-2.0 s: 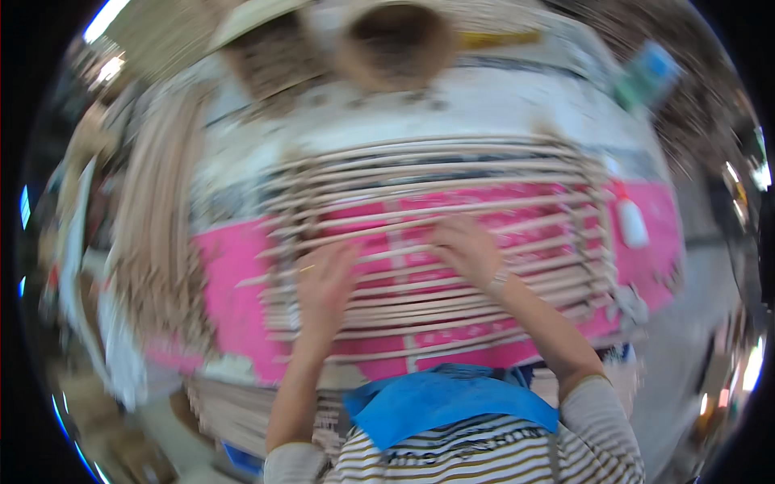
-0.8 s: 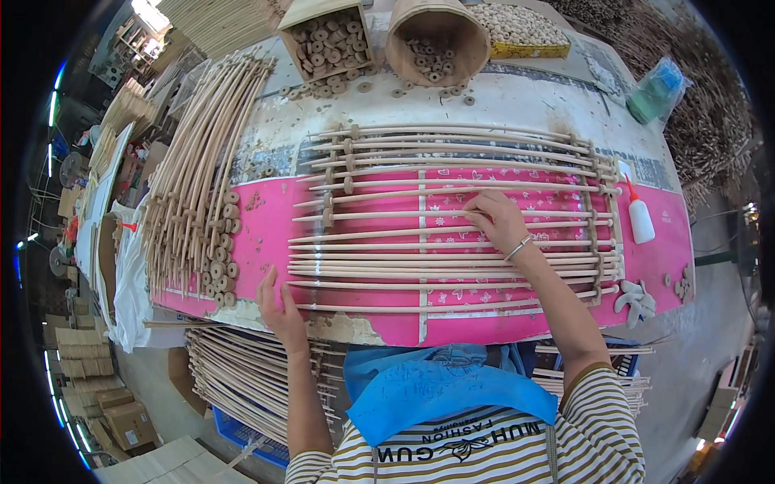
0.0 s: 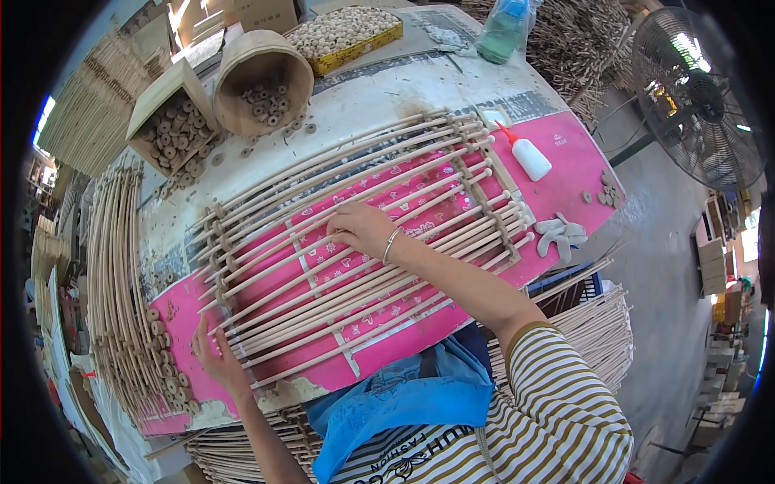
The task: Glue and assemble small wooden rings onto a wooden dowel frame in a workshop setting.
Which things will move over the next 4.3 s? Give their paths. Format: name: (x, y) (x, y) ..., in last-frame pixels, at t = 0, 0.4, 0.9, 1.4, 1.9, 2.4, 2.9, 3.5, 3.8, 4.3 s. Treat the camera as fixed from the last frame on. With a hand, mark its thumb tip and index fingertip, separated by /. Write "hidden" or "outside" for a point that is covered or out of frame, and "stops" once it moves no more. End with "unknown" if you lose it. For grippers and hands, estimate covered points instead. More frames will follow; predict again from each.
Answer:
wooden dowel with rings: (333, 237) (328, 232) (328, 236) (312, 244) (318, 241) (223, 357) outside outside outside outside
pointed wooden dowel: (345, 253) (345, 253) (345, 253) (345, 253) (345, 253) (345, 253) (297, 272) (331, 246) (389, 216) (381, 242)
left hand: (216, 331)/(202, 314) (238, 323)/(229, 307) (220, 327)/(207, 310) (232, 312)/(217, 292) (235, 309)/(222, 292) (259, 350)/(240, 317) outside outside outside (189, 391)/(175, 383)
right hand: (334, 238)/(334, 232) (330, 234)/(329, 227) (341, 234)/(341, 227) (342, 233)/(342, 228) (344, 233)/(345, 227) (287, 280)/(280, 276) (236, 398)/(221, 401) (282, 306)/(272, 301) (343, 253)/(335, 243) (357, 255)/(354, 249)

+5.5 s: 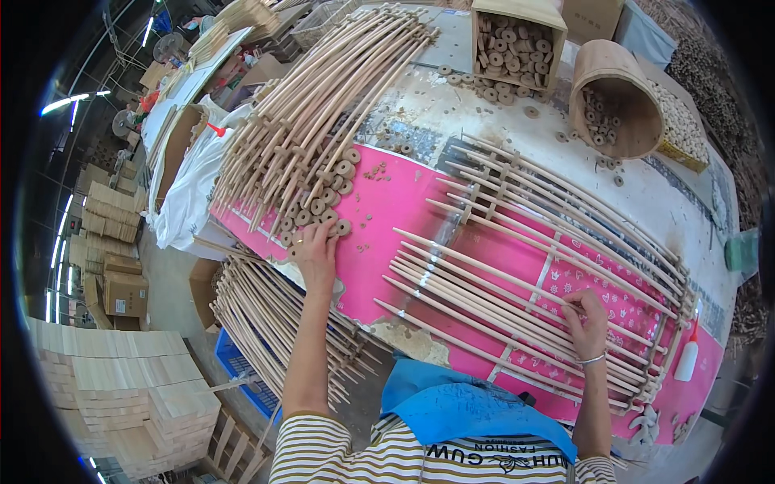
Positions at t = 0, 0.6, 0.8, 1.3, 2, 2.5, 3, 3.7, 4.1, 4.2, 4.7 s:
pointed wooden dowel: (561, 301) (551, 293) (550, 292) (543, 286) (551, 283) (555, 284) (556, 279) (560, 271) stops
small wooden ring: (325, 227) (382, 217) (398, 217) (429, 228) (458, 228) (458, 233) (457, 227) stops
small wooden ring: hidden hidden hidden hidden hidden (372, 223) (372, 223) (365, 224) (373, 223) (380, 223) (405, 232)
left hand: (338, 237)/(332, 220) (377, 221)/(376, 203) (394, 225)/(391, 205) (423, 237)/(420, 213) (437, 235)/(443, 214) (442, 244)/(446, 222) (440, 239)/(445, 217) (372, 233)/(367, 207) (379, 230)/(377, 211) (381, 228)/(382, 211) (402, 230)/(395, 206)
right hand: (567, 307)/(570, 302) (567, 304)/(572, 297) (565, 303)/(570, 298) (564, 299)/(568, 291) (560, 285)/(566, 281) (565, 288)/(569, 285) (568, 284)/(571, 281) (563, 320)/(566, 310) stops

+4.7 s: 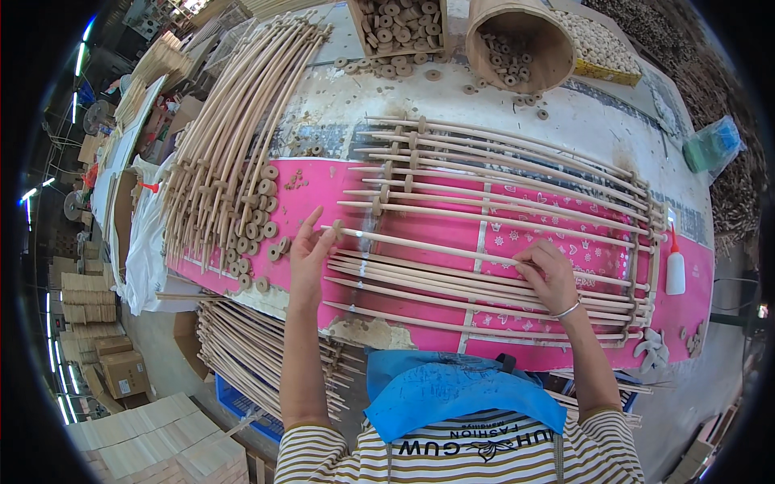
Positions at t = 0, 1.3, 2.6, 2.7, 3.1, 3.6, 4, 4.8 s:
pointed wooden dowel: (501, 260) (510, 246) stops
small wooden ring: (337, 230) (374, 223) (373, 231) stops
left hand: (331, 229)/(322, 208) (358, 234)/(351, 204) (284, 242)/(273, 223) (286, 244)/(275, 224) (340, 213)/(346, 193) (352, 212)/(358, 200) (363, 216)/(368, 202) (366, 213)/(366, 201)
right hand: (520, 268)/(521, 261) (514, 250)/(518, 243) (516, 285)/(520, 275) (516, 284)/(519, 275) (516, 233)/(514, 218) (512, 231)/(512, 224) (523, 236)/(522, 228) (523, 234)/(522, 226)

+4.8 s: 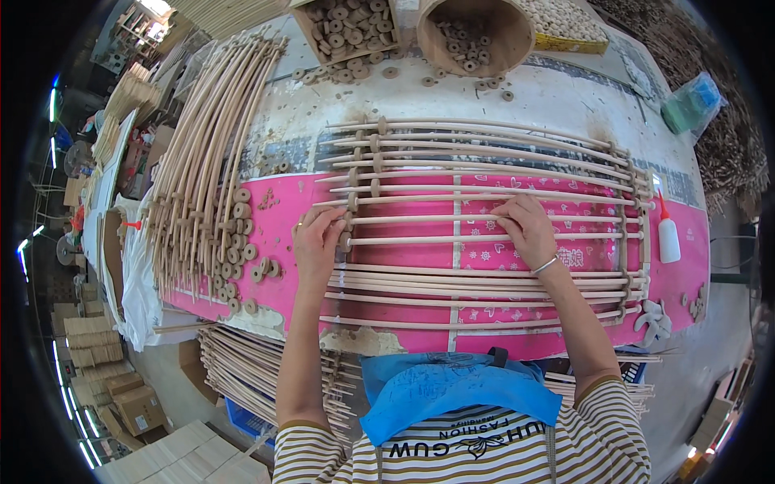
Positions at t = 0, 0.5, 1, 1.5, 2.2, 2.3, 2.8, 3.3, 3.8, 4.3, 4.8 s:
pointed wooden dowel: (487, 273) (486, 272) (485, 271) (483, 272) (483, 273) (483, 274) (480, 275) (472, 276) (486, 263) (488, 256) (482, 257)
small wooden ring: (264, 266) (265, 264) (265, 268) (267, 270) (290, 265) (292, 265) (296, 263) (321, 266) (325, 257) (330, 261) (339, 257)
left hand: (338, 222)/(338, 210) (271, 265)/(264, 246) (268, 269)/(267, 253) (267, 270)/(262, 256) (294, 270)/(284, 254) (297, 271)/(287, 255) (300, 270)/(290, 256) (325, 272)/(317, 257) (319, 267)/(314, 249) (330, 268)/(325, 248) (340, 267)/(333, 249)
right hand: (500, 221)/(498, 213) (501, 276)/(504, 266) (500, 280)/(505, 270) (504, 283)/(510, 276) (507, 279)/(511, 273) (508, 279)/(512, 272) (508, 281)/(510, 274) (499, 279)/(503, 269) (480, 266)/(485, 253) (485, 256)/(489, 251) (491, 257)/(497, 252)

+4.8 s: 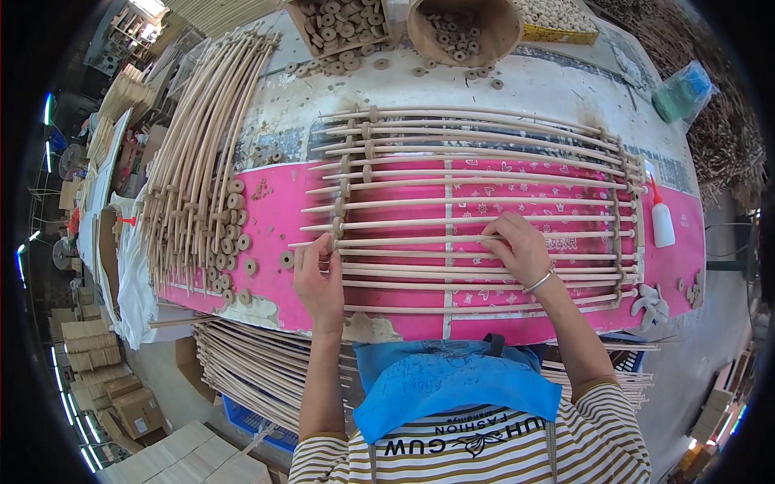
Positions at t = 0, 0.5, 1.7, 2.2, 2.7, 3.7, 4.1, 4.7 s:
pointed wooden dowel: (475, 238) (474, 240) (215, 427) (250, 416) (247, 418) (219, 399) (219, 399) hidden
pointed wooden dowel: (476, 255) (476, 255) (343, 312) (398, 280) (398, 280) (475, 248) (472, 258) (477, 250)
small wooden ring: (287, 259) (287, 259) (287, 259) (287, 259) (287, 259) (279, 256) (292, 252) (323, 250)
left hand: (334, 254)/(327, 236) (337, 254)/(330, 237) (273, 438)/(265, 435) (291, 428)/(286, 427) (295, 426)/(288, 426) (287, 265)/(280, 246) (286, 258)/(296, 247) (317, 257)/(324, 249)
right hand: (484, 242)/(490, 237) (485, 240)/(490, 237) (341, 317)/(325, 312) (376, 264)/(365, 258) (419, 235)/(413, 225) (484, 255)/(485, 247) (483, 262)/(481, 254) (476, 256)/(481, 249)

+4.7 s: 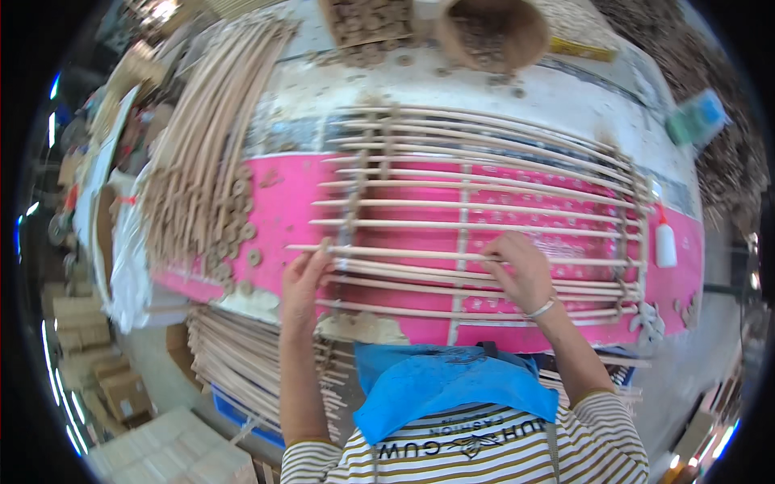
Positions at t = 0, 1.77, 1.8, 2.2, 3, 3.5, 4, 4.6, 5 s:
pointed wooden dowel: (483, 276) (479, 276) (479, 276) (479, 276) (478, 276) (472, 276) (462, 272) (477, 268) (475, 266)
small wooden ring: (326, 248) (343, 246) stops
small wooden ring: hidden (242, 235) (242, 235) (250, 261) (295, 270) (318, 270) (310, 266) (332, 268) (333, 264)
left hand: (319, 255)/(326, 247) (284, 255)/(274, 236) (270, 256)/(260, 239) (257, 271)/(246, 252) (288, 269)/(298, 261) (312, 270)/(320, 267) (302, 267)/(307, 260) (323, 282)/(310, 252) (336, 279)/(329, 257)
right hand: (482, 262)/(487, 255) (485, 270)/(490, 259) (483, 279)/(489, 267) (484, 289)/(488, 280) (490, 286)/(492, 278) (483, 283)/(488, 277) (467, 275)/(472, 267) (482, 271)/(485, 266) (480, 273)/(485, 264)

